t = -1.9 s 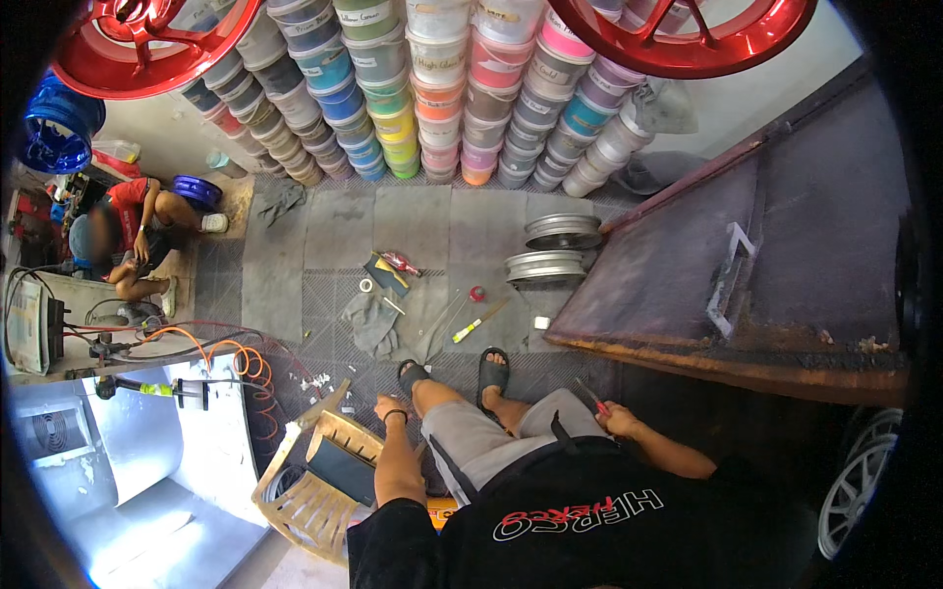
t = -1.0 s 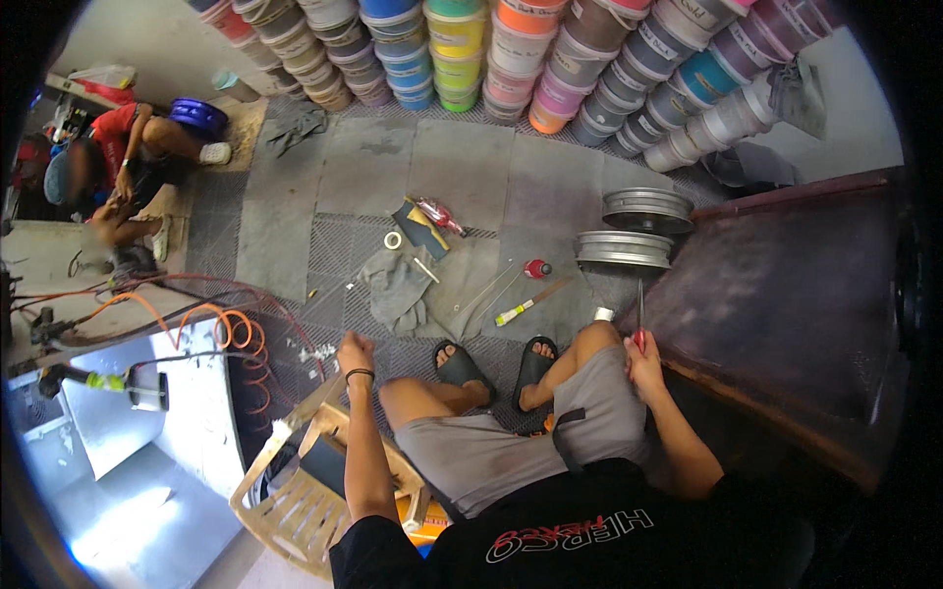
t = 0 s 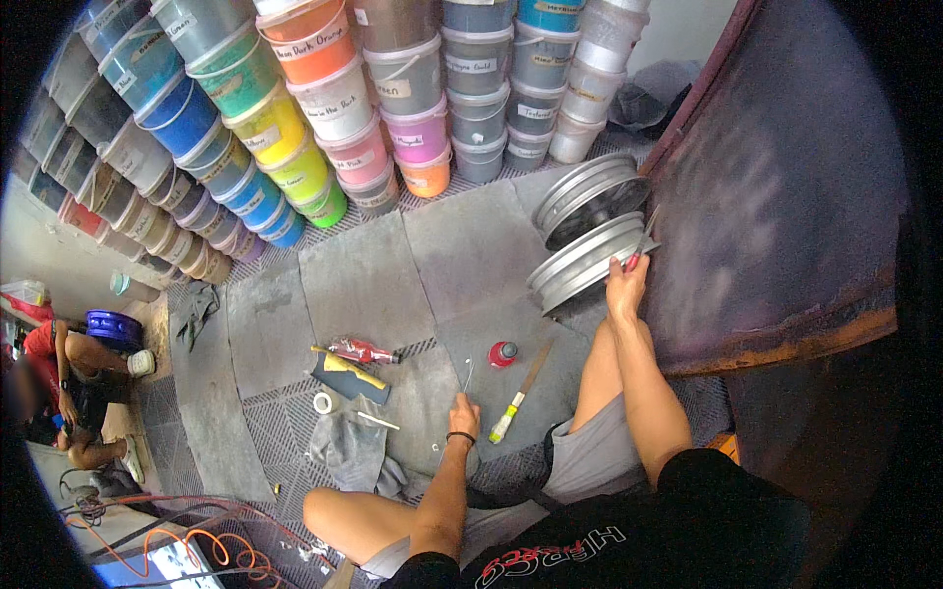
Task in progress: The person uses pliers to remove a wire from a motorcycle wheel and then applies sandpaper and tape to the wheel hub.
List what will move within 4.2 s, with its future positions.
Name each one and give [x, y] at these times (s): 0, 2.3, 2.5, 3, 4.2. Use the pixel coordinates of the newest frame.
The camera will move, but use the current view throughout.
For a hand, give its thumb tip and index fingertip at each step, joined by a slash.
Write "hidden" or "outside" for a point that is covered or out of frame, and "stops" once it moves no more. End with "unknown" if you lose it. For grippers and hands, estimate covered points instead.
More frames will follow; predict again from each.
red-handled long-nose pliers: [639, 250] [656, 333] [647, 349] [517, 405] [466, 380]
silver spoked motorcycle wheel: [588, 264] [470, 396] [477, 404] [465, 364] [430, 452]
thin metal wire: [467, 381] [344, 324] [359, 322] [393, 316] [387, 429]
left hand: [476, 406]/[467, 402] [366, 361]/[354, 357] [381, 354]/[367, 349] [406, 319]/[396, 312] [402, 481]/[411, 468]
right hand: [612, 259]/[629, 260] [616, 352]/[607, 334] [611, 374]/[601, 360] [510, 418]/[517, 407] [495, 399]/[513, 389]

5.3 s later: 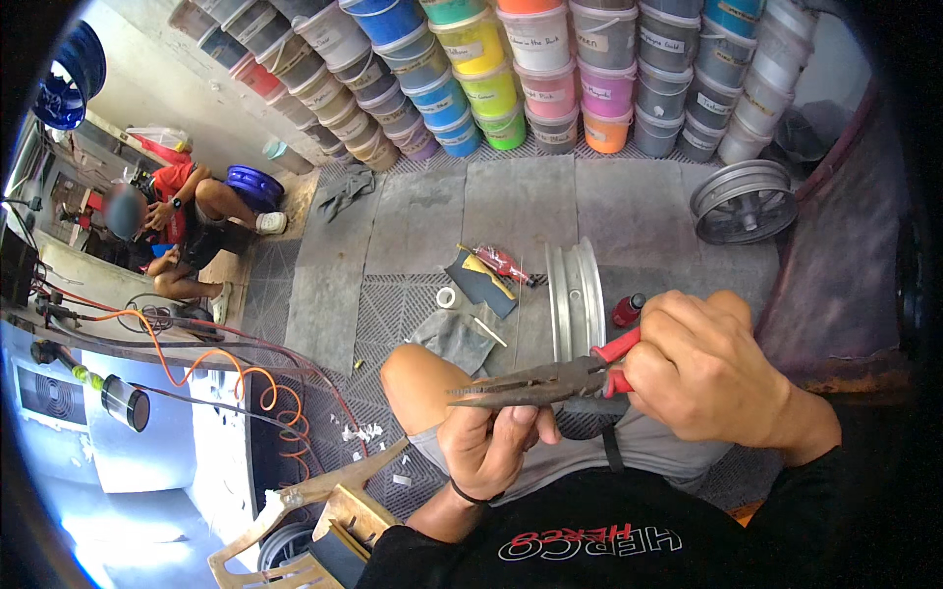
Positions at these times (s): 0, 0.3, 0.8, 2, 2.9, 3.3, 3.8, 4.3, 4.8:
red-handled long-nose pliers: [578, 378] [577, 373] [584, 371] [585, 376] [579, 401] [586, 396] [594, 391] [598, 418] [602, 401]
thin metal wire: hidden hidden hidden hidden [520, 405] [523, 409] [530, 402] [545, 423] [432, 378]
left hand: [520, 402]/[535, 384] [527, 396]/[534, 379] [533, 391]/[544, 374] [563, 381]/[546, 340] [528, 426]/[513, 377] [534, 435]/[513, 378] [548, 423]/[524, 365] [557, 445]/[550, 395] [564, 427]/[553, 383]
right hand: [633, 378]/[659, 372] [631, 376]/[657, 370] [632, 374]/[655, 364] [613, 395]/[615, 372] [611, 404]/[595, 369] [614, 381]/[610, 340] [623, 365]/[631, 345] [606, 447]/[608, 419] [599, 449]/[598, 444]

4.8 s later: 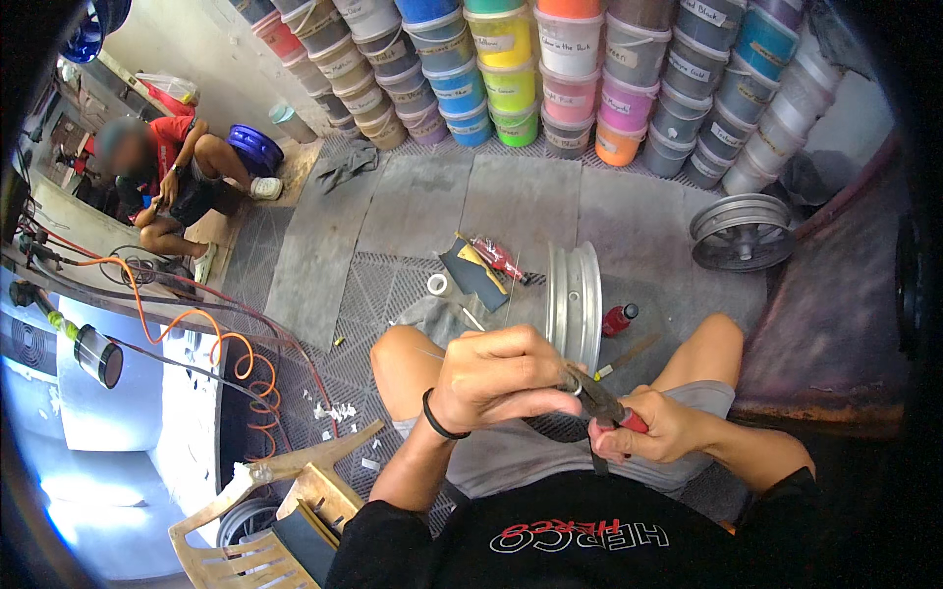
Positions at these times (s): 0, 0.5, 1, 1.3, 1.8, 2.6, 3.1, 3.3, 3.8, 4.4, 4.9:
red-handled long-nose pliers: [603, 402] [601, 398] [604, 402] [598, 400] [585, 396] [572, 386] [571, 394] [570, 405] [556, 434] [546, 421] [569, 418]
thin metal wire: [442, 359] [504, 309] [520, 312] [519, 313] [493, 298] [432, 265] [427, 248] [465, 241] [468, 247] [482, 245] [511, 267]
left hand: [573, 422]/[567, 377] [510, 343]/[557, 326] [524, 340]/[556, 357] [530, 342]/[562, 356] [508, 331]/[541, 346] [513, 316]/[520, 332] [532, 327]/[523, 338] [548, 338]/[537, 349] [503, 342]/[520, 366] [519, 335]/[528, 329] [531, 342]/[542, 336]
right hand: [597, 449]/[593, 444] [567, 426]/[575, 416] [571, 439]/[577, 429] [571, 439]/[575, 432] [567, 428]/[560, 414] [568, 413]/[557, 388] [563, 420]/[563, 405] [558, 439]/[558, 432] [532, 472]/[529, 475] [539, 457]/[524, 446] [559, 444]/[554, 413]

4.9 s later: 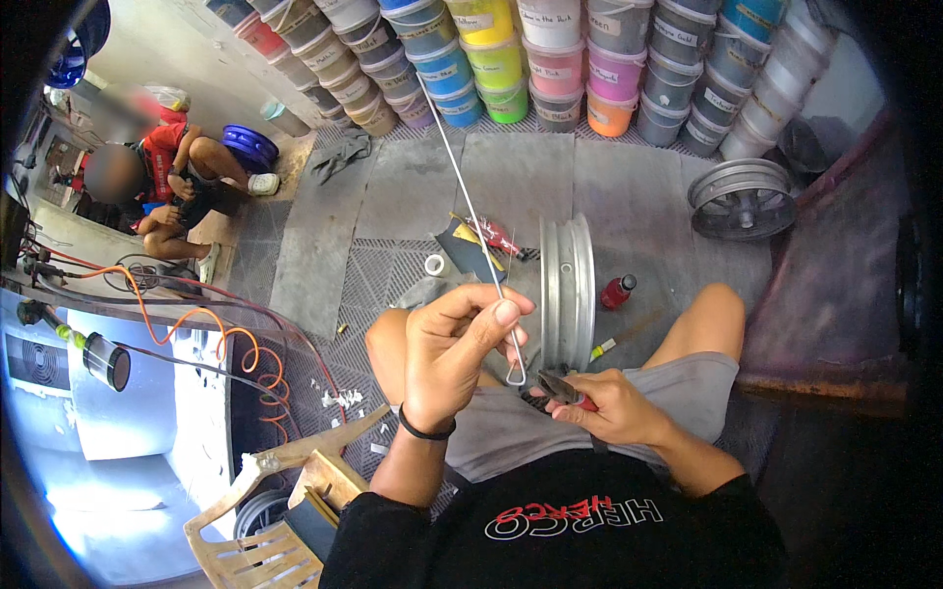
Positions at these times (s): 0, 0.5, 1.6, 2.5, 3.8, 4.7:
red-handled long-nose pliers: [564, 392] [559, 392] [551, 403] [549, 401] [654, 262] [654, 262]
thin metal wire: [480, 236] [515, 252] [527, 287] hidden [507, 294] hidden
left hand: [505, 311]/[519, 305] [525, 320]/[539, 322] [525, 343]/[531, 343] [534, 359]/[519, 355] [493, 357]/[487, 350] [518, 361]/[511, 356]
right hand: [551, 418]/[546, 387] [557, 414]/[551, 386] [560, 417]/[571, 404] [550, 416]/[567, 405] [645, 213]/[648, 213] [587, 262]/[574, 269]

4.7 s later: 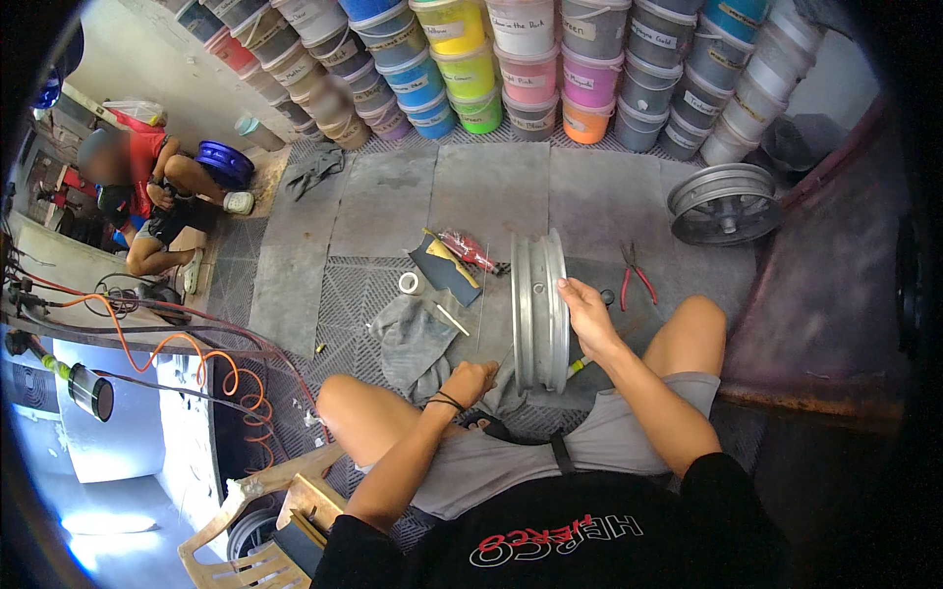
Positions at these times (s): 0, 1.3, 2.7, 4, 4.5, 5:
silver spoked motorcycle wheel: [539, 311] [542, 342] [537, 345] [539, 321] [537, 323] [538, 353]
left hand: [495, 380]/[487, 375] [546, 269]/[544, 260] [588, 231]/[585, 212] [535, 268]/[536, 259] [527, 276]/[534, 265] [544, 262]/[538, 246]

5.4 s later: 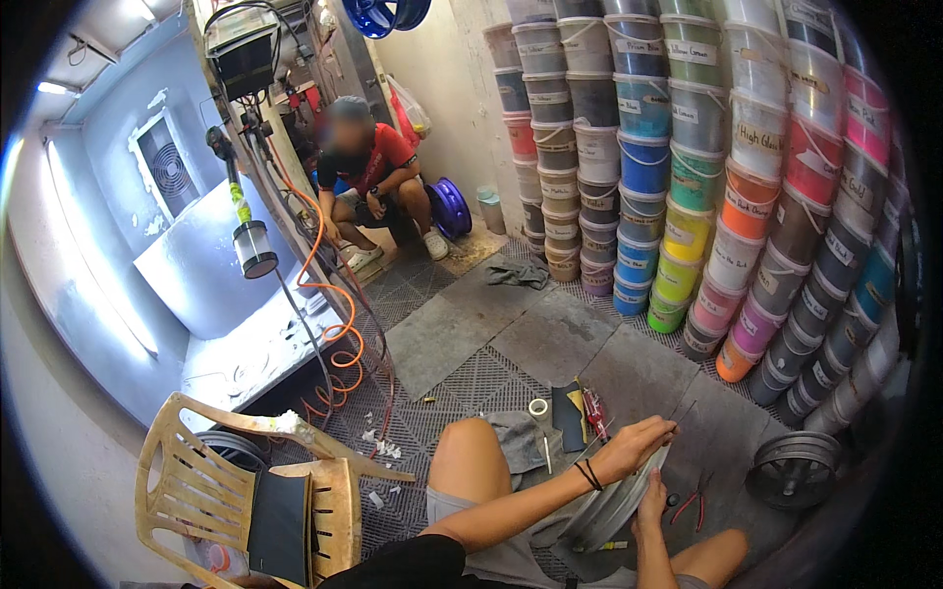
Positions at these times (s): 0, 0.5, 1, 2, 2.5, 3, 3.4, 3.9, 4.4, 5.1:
red-handled long-nose pliers: [695, 498] [698, 493] [688, 504] [695, 497] [742, 433] [729, 349] [721, 301] [740, 409] [741, 418] [743, 423]
silver spoked motorcycle wheel: [616, 501] [620, 497] [621, 496] [631, 490] [634, 489] [628, 500] [644, 488] [634, 492] [628, 499] [627, 501]
right hand: [658, 468]/[641, 467] [721, 440]/[705, 459] [705, 501]/[706, 506] [701, 480]/[703, 484] [753, 439]/[745, 435] [739, 368]/[726, 382] [738, 340]/[714, 338] [734, 425]/[719, 430] [740, 434]/[722, 441] [740, 439]/[723, 447]

